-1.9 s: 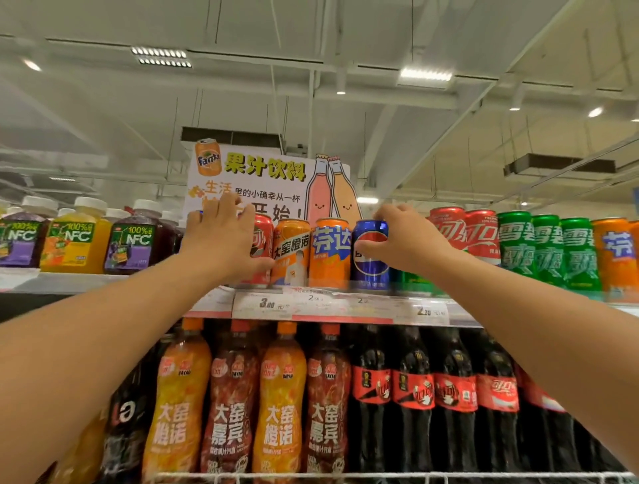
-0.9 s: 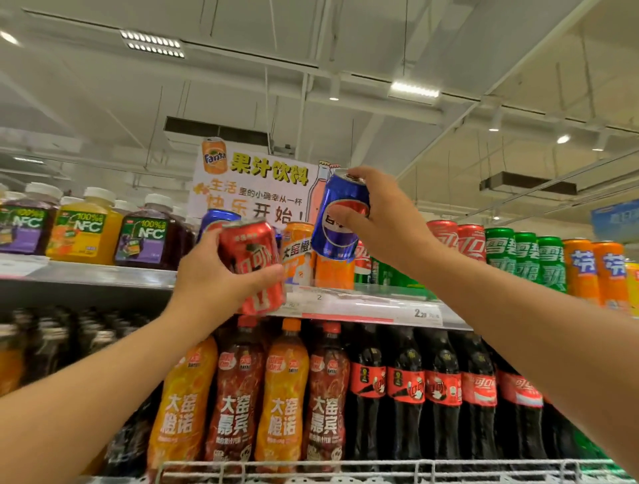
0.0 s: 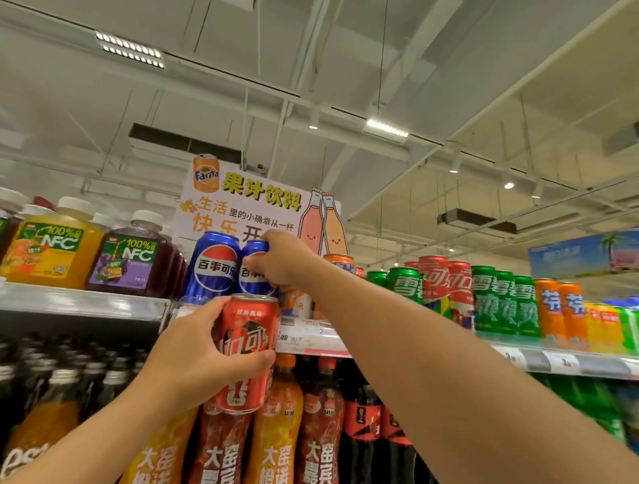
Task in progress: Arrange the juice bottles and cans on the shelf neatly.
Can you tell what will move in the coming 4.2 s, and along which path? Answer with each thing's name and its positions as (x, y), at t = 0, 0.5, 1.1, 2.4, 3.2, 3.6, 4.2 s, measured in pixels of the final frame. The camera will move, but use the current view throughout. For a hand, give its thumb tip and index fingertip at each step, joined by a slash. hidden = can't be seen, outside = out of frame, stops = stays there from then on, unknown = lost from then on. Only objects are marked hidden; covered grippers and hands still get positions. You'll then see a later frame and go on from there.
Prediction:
red Coca-Cola can: (246, 353) (247, 348) (361, 351) (368, 295) stops
orange Dayao soda plastic bottle: (276, 429) (276, 429) (276, 429) (276, 429) (276, 429) (276, 429) (272, 449)
brown Dayao soda plastic bottle: (222, 444) (222, 444) (222, 444) (222, 444) (222, 444) (222, 444) (217, 459)
left hand: (275, 364)/(255, 305) (281, 354)/(255, 306) (396, 368)/(370, 297) (291, 397)/(322, 324) (296, 410)/(318, 329) (246, 467)/(261, 386) (249, 421)/(245, 339)
right hand: (245, 260)/(261, 246) (261, 249)/(263, 252) (349, 335)/(363, 300) (358, 280)/(368, 264) (363, 412)/(355, 350) (358, 413)/(356, 344) (256, 404)/(283, 375)

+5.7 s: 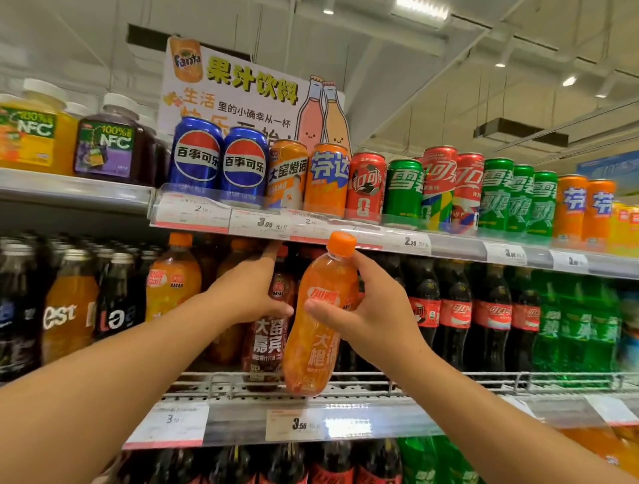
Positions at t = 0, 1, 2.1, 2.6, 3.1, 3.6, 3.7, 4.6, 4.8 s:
orange Dayao soda plastic bottle: (321, 314) (223, 290) (220, 308) stops
left hand: (294, 311)/(278, 235) (185, 253)/(216, 215) (192, 252)/(214, 214) (198, 260)/(216, 213) (1, 423)/(60, 340) outside/(12, 391) outside/(17, 390) outside outside
right hand: (303, 306)/(327, 253) (200, 284)/(234, 227) (223, 273)/(233, 247) (276, 262)/(270, 213) (268, 270)/(272, 209) (57, 405)/(60, 329) (21, 449)/(29, 367) (53, 471)/(63, 392) (43, 476)/(68, 395)

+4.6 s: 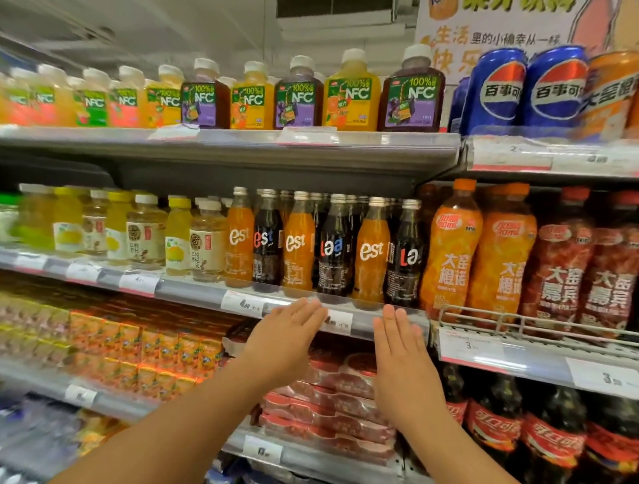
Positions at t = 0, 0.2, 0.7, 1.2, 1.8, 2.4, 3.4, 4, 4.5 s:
dark est cola glass bottle: (267, 237) (267, 237) (267, 237) (267, 237) (267, 237) (270, 250) (253, 232) (154, 250) (146, 269)
orange est soda glass bottle: (371, 251) (371, 251) (371, 251) (371, 251) (371, 251) (371, 251) (349, 235) (242, 216) (264, 241)
left hand: (299, 344)/(328, 300) (264, 337)/(285, 290) (273, 347)/(286, 301) (263, 346)/(278, 312) (270, 223)/(271, 181) (280, 204)/(274, 186) (256, 191)/(252, 178) (152, 201)/(151, 195) (148, 221)/(147, 216)
right hand: (378, 364)/(379, 309) (373, 366)/(379, 312) (346, 366)/(349, 316) (355, 337)/(354, 327) (341, 322)/(345, 328) (379, 209)/(385, 180) (336, 188)/(347, 186) (238, 165)/(245, 173) (255, 191)/(269, 204)

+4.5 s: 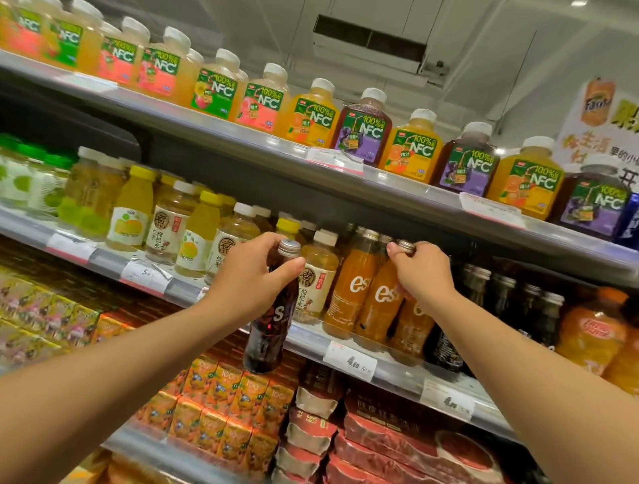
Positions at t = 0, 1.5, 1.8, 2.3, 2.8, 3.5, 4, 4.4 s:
dark est cola glass bottle: (273, 307) (551, 329) (517, 333) (497, 335) stops
left hand: (303, 258)/(296, 249) (364, 385)/(381, 349) (368, 371)/(384, 336) (352, 389)/(370, 362) (360, 385)/(371, 360) (224, 361)/(243, 326) (201, 358)/(238, 322) (203, 348)/(240, 317)
right hand: (392, 241)/(399, 256) (540, 312)/(573, 287) (506, 317)/(545, 294) (482, 317)/(522, 288) (480, 360)/(490, 320) (415, 403)/(418, 375) (282, 362)/(285, 325) (268, 360)/(279, 325)

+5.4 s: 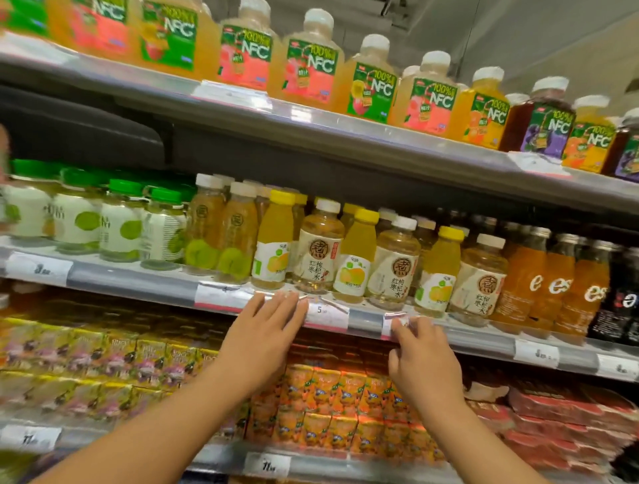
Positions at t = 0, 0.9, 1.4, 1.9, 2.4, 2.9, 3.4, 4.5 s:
white-capped jujube goji water bottle: (318, 247) (318, 247) (318, 247) (318, 247) (318, 247) (318, 247) (326, 253) (218, 275)
yellow-capped lemon drink bottle: (439, 271) (439, 271) (439, 271) (439, 271) (439, 271) (435, 273) (439, 273) (324, 239)
left hand: (265, 359)/(287, 312) (298, 261)/(307, 230) (228, 218)/(249, 182) (227, 215)/(249, 180) (282, 238)/(300, 181) (318, 240)/(339, 187) (353, 220)/(345, 201) (252, 219)/(245, 188)
right hand: (397, 366)/(398, 341) (362, 330)/(371, 317) (366, 344)/(375, 335) (367, 342)/(370, 310) (434, 286)/(425, 271) (436, 232)/(443, 213) (439, 237)/(449, 216) (315, 196)/(335, 189)

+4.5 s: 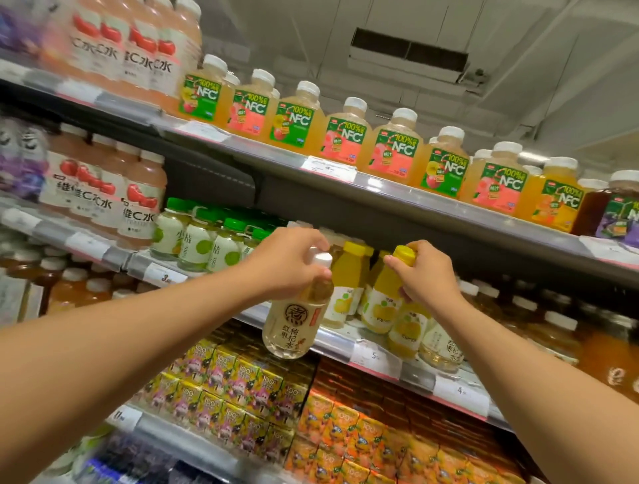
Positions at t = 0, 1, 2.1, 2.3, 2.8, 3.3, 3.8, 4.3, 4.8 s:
white-capped jujube goji water bottle: (300, 307) (360, 355) (517, 327) (497, 343) (492, 343) (492, 349) stops
yellow-capped lemon drink bottle: (386, 290) (397, 308) stops
left hand: (335, 267)/(331, 241) (391, 314)/(381, 286) (440, 260)/(482, 215) (439, 266)/(479, 218) (443, 272)/(476, 219) (460, 255)/(491, 214) (468, 261)/(491, 217) (534, 267)/(569, 210) (593, 309)/(610, 256)
right hand: (385, 252)/(402, 248) (396, 312)/(409, 285) (506, 321)/(525, 300) (486, 339)/(521, 296) (482, 340)/(508, 304) (566, 307)/(572, 278) outside outside outside

